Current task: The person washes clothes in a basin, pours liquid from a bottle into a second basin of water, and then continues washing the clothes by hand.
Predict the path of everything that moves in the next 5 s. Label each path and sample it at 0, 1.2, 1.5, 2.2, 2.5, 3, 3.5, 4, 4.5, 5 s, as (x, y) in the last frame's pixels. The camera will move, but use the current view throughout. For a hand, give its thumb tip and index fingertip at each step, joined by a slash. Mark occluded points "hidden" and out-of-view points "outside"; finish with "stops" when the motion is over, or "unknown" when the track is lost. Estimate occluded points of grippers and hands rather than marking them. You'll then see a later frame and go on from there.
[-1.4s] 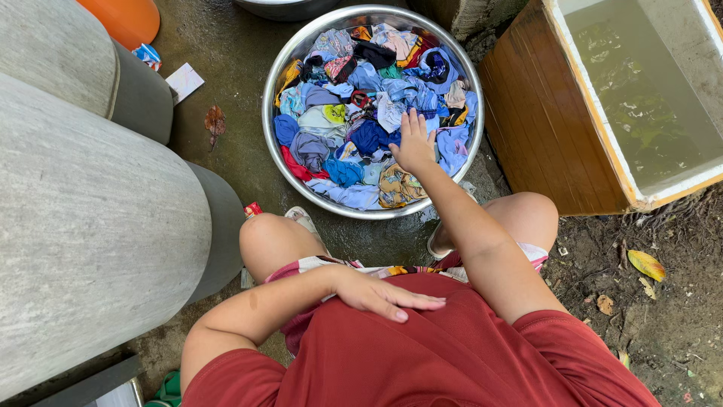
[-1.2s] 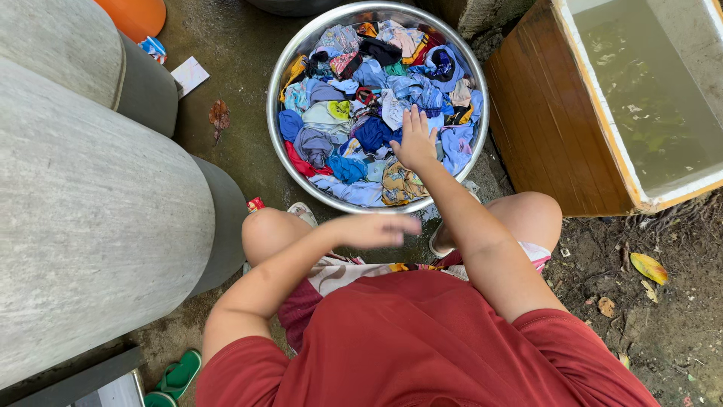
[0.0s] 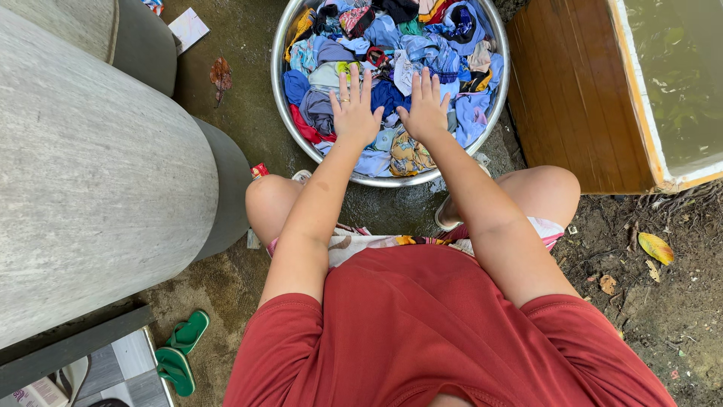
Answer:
yellow-orange patterned garment: (410, 155) (410, 155) (410, 155) (410, 155) (410, 155) (403, 167) (408, 184) (407, 127) (403, 116) (397, 114)
left hand: (382, 111)/(366, 69) (385, 96)/(365, 67) (323, 88)/(346, 66) (387, 120)/(377, 86) (394, 145)/(389, 109) (397, 191)/(390, 174) (398, 187)/(393, 183) (396, 101)/(398, 108) (380, 107)/(378, 101) (380, 135)/(380, 142)
right hand: (399, 111)/(418, 73) (402, 94)/(415, 72) (459, 78)/(424, 69) (403, 119)/(415, 79) (416, 146)/(416, 111) (408, 187)/(405, 159) (411, 202)/(414, 203) (411, 134)/(415, 120) (422, 118)/(420, 109) (410, 140)/(415, 127)

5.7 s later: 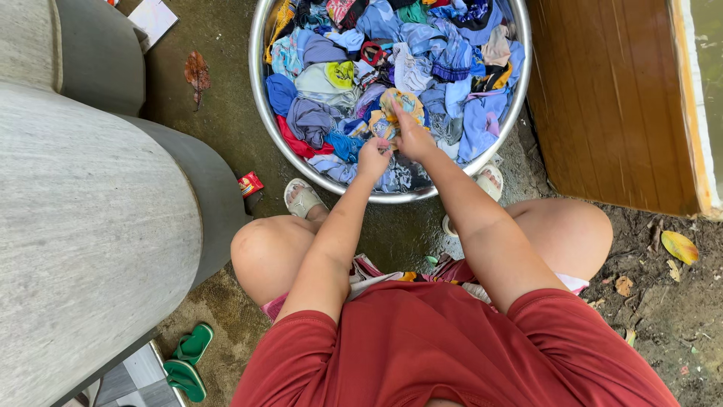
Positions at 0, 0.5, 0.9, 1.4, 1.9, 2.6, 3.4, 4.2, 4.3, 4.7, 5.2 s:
yellow-orange patterned garment: (394, 115) (394, 132) (411, 70) (390, 111) (375, 133) (384, 70) (387, 137) (391, 123) (385, 119) (378, 48) (388, 81)
left hand: (392, 151)/(387, 143) (389, 153)/(380, 143) (360, 100)/(360, 101) (373, 96)/(372, 95) (384, 167)/(384, 151) (357, 72)/(366, 60) (381, 155)/(377, 129) (383, 115)/(379, 117) (386, 93)/(383, 95) (397, 83)/(371, 41) (402, 93)/(401, 61)
right hand: (400, 138)/(397, 99) (404, 89)/(404, 95) unknown

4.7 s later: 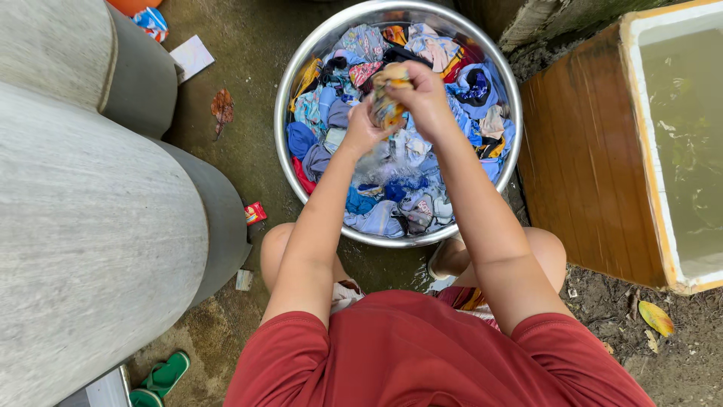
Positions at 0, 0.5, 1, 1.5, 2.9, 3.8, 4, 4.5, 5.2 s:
yellow-orange patterned garment: (389, 96) (395, 126) (386, 126) (397, 123) outside hidden hidden hidden hidden
pale lavender underwear: (412, 147) (412, 147) (412, 147) (412, 147) (412, 147) (412, 147) (412, 147) (394, 153) (411, 107)
left hand: (403, 128)/(383, 90) (406, 137)/(408, 110) (363, 104)/(383, 98) (397, 104)/(392, 102) (324, 59)/(329, 66) (370, 145)/(366, 127) (369, 188)/(370, 167) (380, 182)/(376, 171) (416, 136)/(416, 128)
right hand: (390, 89)/(387, 73) (413, 121)/(395, 132) (397, 99)/(376, 105) (414, 99)/(403, 104) outside (402, 108)/(405, 96) (407, 135)/(410, 123) (409, 160)/(411, 144) (424, 140)/(430, 135)

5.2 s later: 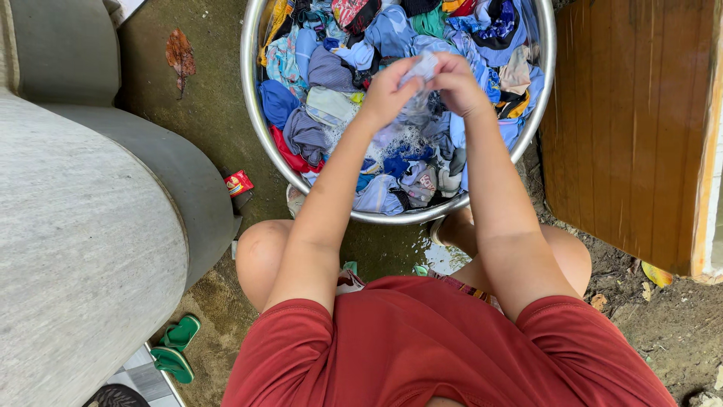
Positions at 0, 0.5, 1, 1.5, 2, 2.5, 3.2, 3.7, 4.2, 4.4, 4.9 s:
pale lavender underwear: (419, 74) (403, 113) (392, 167) (403, 123) (459, 114) (406, 148) (394, 102) (421, 109) (393, 112) (385, 111) (381, 97)
left hand: (419, 82)/(420, 70) (373, 124)/(364, 98) (388, 178)/(378, 161) (393, 116)/(389, 109) (362, 115)/(345, 89) (388, 161)/(389, 153) (397, 109)/(396, 92) (395, 94)/(386, 48) (378, 86)/(377, 59) (366, 72)/(367, 66) (360, 53)/(372, 65)
right hand: (429, 85)/(436, 78) (425, 98)/(419, 89) (410, 169)/(406, 156) (408, 131)/(409, 113) (520, 101)/(527, 84) (415, 162)/(418, 152) (386, 118)/(385, 109) (465, 76)/(451, 82) (411, 76)/(392, 76) (404, 68)/(375, 74) (397, 56)/(395, 64)

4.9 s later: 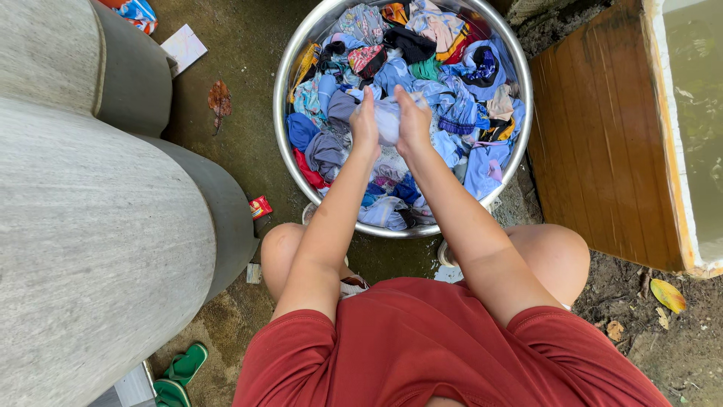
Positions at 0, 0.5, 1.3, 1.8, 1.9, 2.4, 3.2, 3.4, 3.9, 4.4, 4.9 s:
pale lavender underwear: (387, 120) (380, 125) outside outside stops
left hand: (370, 91)/(380, 102) (391, 113)/(399, 123) (331, 67)/(339, 71) (334, 33)/(336, 30) (332, 31)/(339, 33) (340, 26)/(325, 13) (230, 78)/(171, 29) (167, 131)/(94, 78) outside outside outside
right hand: (400, 92)/(398, 99) (373, 124)/(386, 120) outside outside outside (355, 13)/outside (209, 30)/outside (129, 121)/(74, 42) outside unknown

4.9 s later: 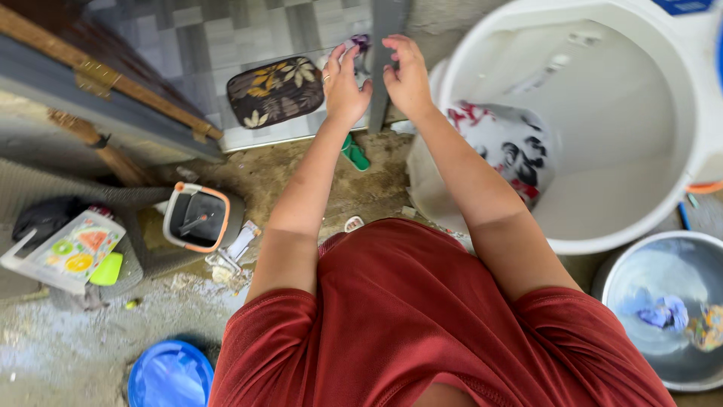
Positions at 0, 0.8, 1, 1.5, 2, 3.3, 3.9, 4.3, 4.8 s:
pink bottle with purple cap: (354, 50) (354, 50) (354, 50) (354, 50) (386, 127) (377, 131) (360, 168) (380, 177) (401, 223)
left hand: (368, 85)/(355, 49) (357, 95)/(345, 63) (345, 102)/(335, 70) (326, 142)/(319, 117) (343, 145)/(340, 123) (368, 131)/(358, 118) (352, 141)/(351, 132) (382, 165)/(378, 150) (410, 216)/(407, 203)
right hand: (389, 72)/(386, 44) (417, 88)/(420, 68) (400, 97)/(405, 79) (379, 130)/(387, 115) (387, 135)/(398, 125) (374, 145)/(383, 136) (358, 183)/(368, 172) (378, 192)/(390, 182) (389, 232)/(406, 230)

